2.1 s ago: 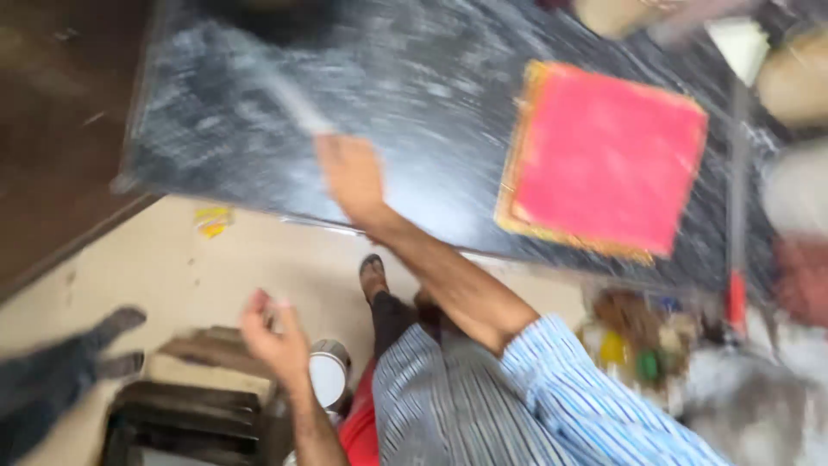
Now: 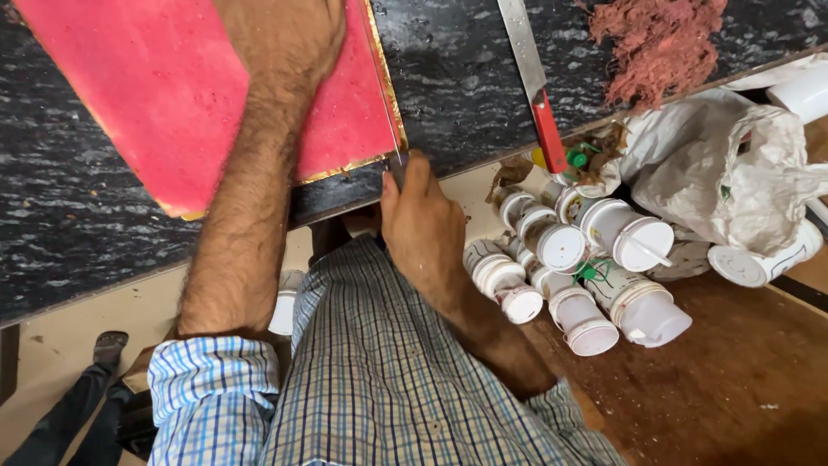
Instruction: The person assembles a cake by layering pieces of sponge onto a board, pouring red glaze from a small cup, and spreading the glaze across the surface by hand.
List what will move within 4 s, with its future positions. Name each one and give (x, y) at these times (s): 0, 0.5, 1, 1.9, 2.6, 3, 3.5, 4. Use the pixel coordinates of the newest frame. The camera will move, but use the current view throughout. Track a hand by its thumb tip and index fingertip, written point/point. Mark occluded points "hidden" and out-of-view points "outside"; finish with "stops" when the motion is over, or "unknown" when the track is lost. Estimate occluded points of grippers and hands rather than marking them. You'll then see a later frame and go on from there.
pink square sponge cake on gold board: (213, 58) (213, 58) (213, 58) (213, 58) (213, 58) (213, 58) (219, 42) (166, 90)
long knife with dark handle: (386, 97) (375, 76) (383, 112) (366, 103) (361, 96) (436, 73) outside outside
right hand: (381, 169)/(409, 140) (375, 154)/(401, 134) (380, 181)/(405, 151) (378, 184)/(399, 161) (381, 185)/(402, 164) (438, 169)/(466, 149) (382, 36)/(378, 15) outside

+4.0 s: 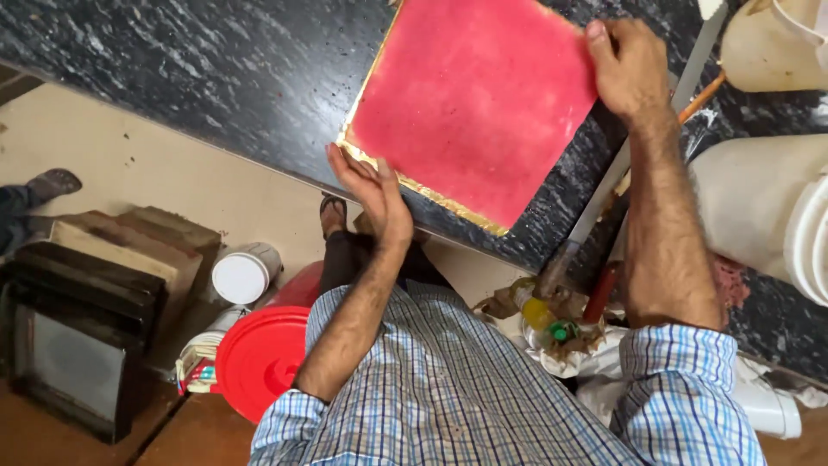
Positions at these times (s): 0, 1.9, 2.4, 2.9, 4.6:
pink square sponge cake on gold board: (472, 104) (408, 91) stops
long knife with dark handle: (618, 168) (528, 157) (531, 171) (536, 157) (537, 180)
right hand: (593, 32)/(603, 41) (527, 209)/(555, 198) (534, 214)/(559, 203) (529, 209)/(551, 198) (516, 238)/(538, 227)

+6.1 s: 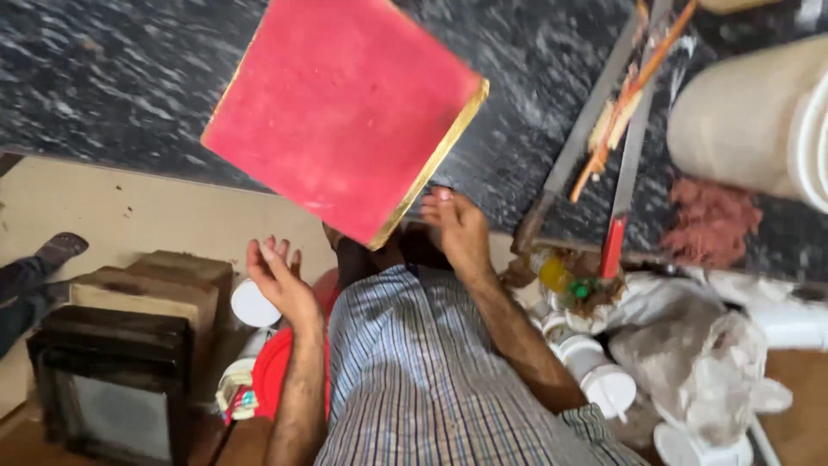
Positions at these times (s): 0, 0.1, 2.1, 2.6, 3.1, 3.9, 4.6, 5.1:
pink square sponge cake on gold board: (345, 110) (345, 110) (345, 110) (345, 110) (345, 110) (345, 110) (345, 110) (349, 135)
long knife with dark handle: (582, 129) (582, 129) (466, 204) (463, 195) (462, 204) (458, 222) (455, 204) (517, 189)
left hand: (268, 256)/(252, 244) (257, 249)/(242, 238) (454, 111)/(430, 119) unknown
right hand: (459, 183)/(451, 183) (461, 157)/(454, 158) (449, 267)/(474, 251) (449, 250)/(471, 236) (448, 261)/(472, 245) (443, 282)/(468, 266) (442, 275)/(462, 265) (481, 255)/(492, 254)

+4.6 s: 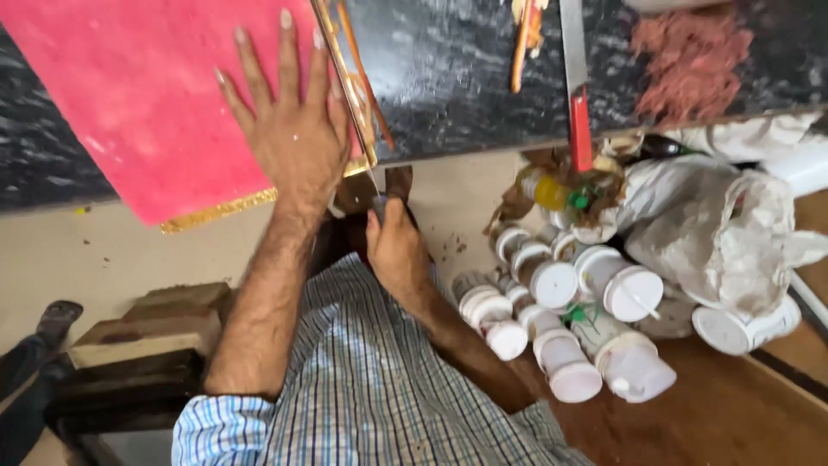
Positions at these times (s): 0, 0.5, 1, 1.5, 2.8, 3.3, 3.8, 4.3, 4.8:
pink square sponge cake on gold board: (181, 78) (200, 88) (198, 81) (80, 80) (93, 60) stops
long knife with dark handle: (354, 123) (415, 80) (352, 65) (390, 69) (259, 83) (254, 76) (284, 109) (277, 119) (274, 93)
left hand: (336, 71)/(315, 27) (310, 224)/(295, 202) (257, 216)/(258, 205) (35, 200)/(34, 179) outside outside outside/(188, 25) (229, 50)/outside (237, 56)/(211, 4)
right hand: (369, 207)/(389, 189) (400, 169)/(413, 164) (375, 172)/(391, 163) (387, 188)/(391, 197) (253, 165)/(275, 153) (247, 162)/(273, 148) (278, 196)/(301, 184) (277, 204)/(299, 186) (278, 187)/(299, 171)

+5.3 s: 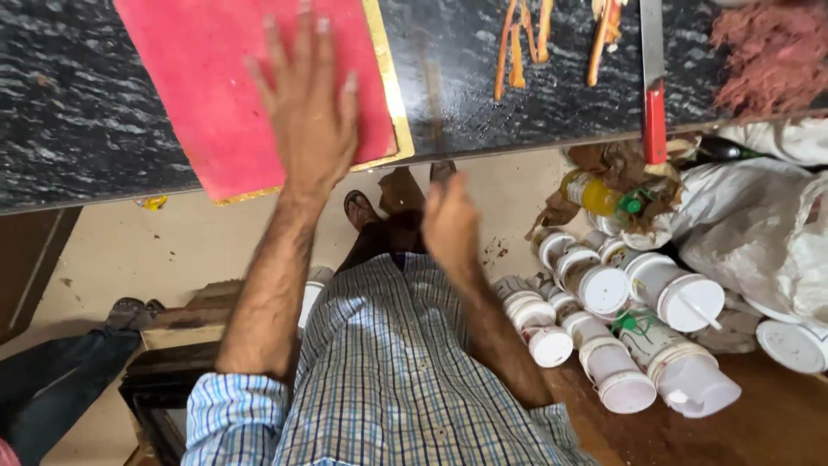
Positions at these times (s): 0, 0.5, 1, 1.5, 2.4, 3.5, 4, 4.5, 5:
pink square sponge cake on gold board: (259, 65) (240, 48) outside outside (215, 48) stops
long knife with dark handle: (433, 104) (422, 62) outside stops
left hand: (353, 75)/(320, 17) (175, 128)/(100, 95) (154, 91)/(42, 29) outside (224, 9)/outside (91, 156)/(21, 137) (130, 230)/(106, 225) (41, 311)/(107, 232) (51, 240)/(95, 189)
right hand: (433, 183)/(450, 175) (404, 142)/(419, 137) outside outside (349, 7)/outside (121, 86)/outside outside outside outside

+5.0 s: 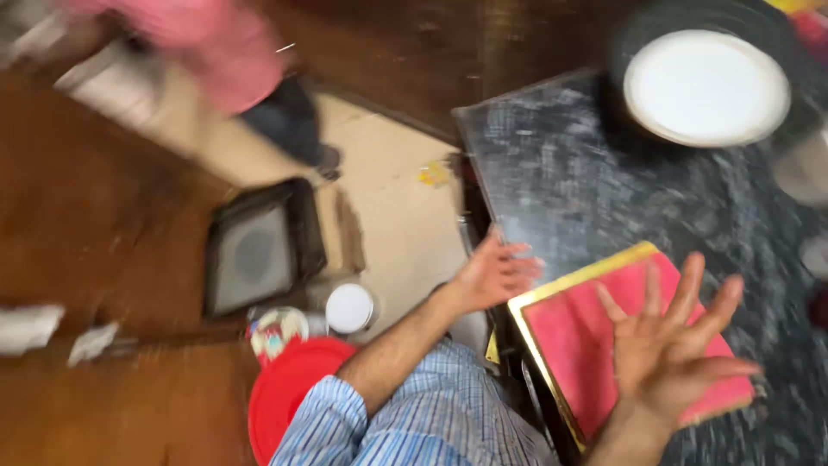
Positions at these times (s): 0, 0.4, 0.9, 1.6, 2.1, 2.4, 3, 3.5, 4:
pink square sponge cake on gold board: (621, 349) (621, 349) (621, 349) (621, 349) (621, 349) (677, 350) (685, 359) (695, 329) (636, 243)
dark round cake turntable: (705, 58) (705, 58) (751, 86) (636, 172) (627, 102) (627, 102) (627, 102) (627, 102) hidden
white round lidded container: (705, 88) (705, 88) outside outside (775, 141) stops
left hand: (494, 227)/(528, 248) (554, 155)/(569, 164) (750, 64)/(721, 46) (581, 159)/(569, 138) (551, 282)/(543, 295) (592, 296)/(594, 310) (606, 289)/(611, 301) (592, 260)/(590, 281) (580, 201)/(586, 171)
right hand: (756, 371)/(732, 283) (786, 222)/(782, 225) outside outside outside outside (720, 450)/(701, 421) (725, 358)/(709, 334) (729, 350)/(745, 327)

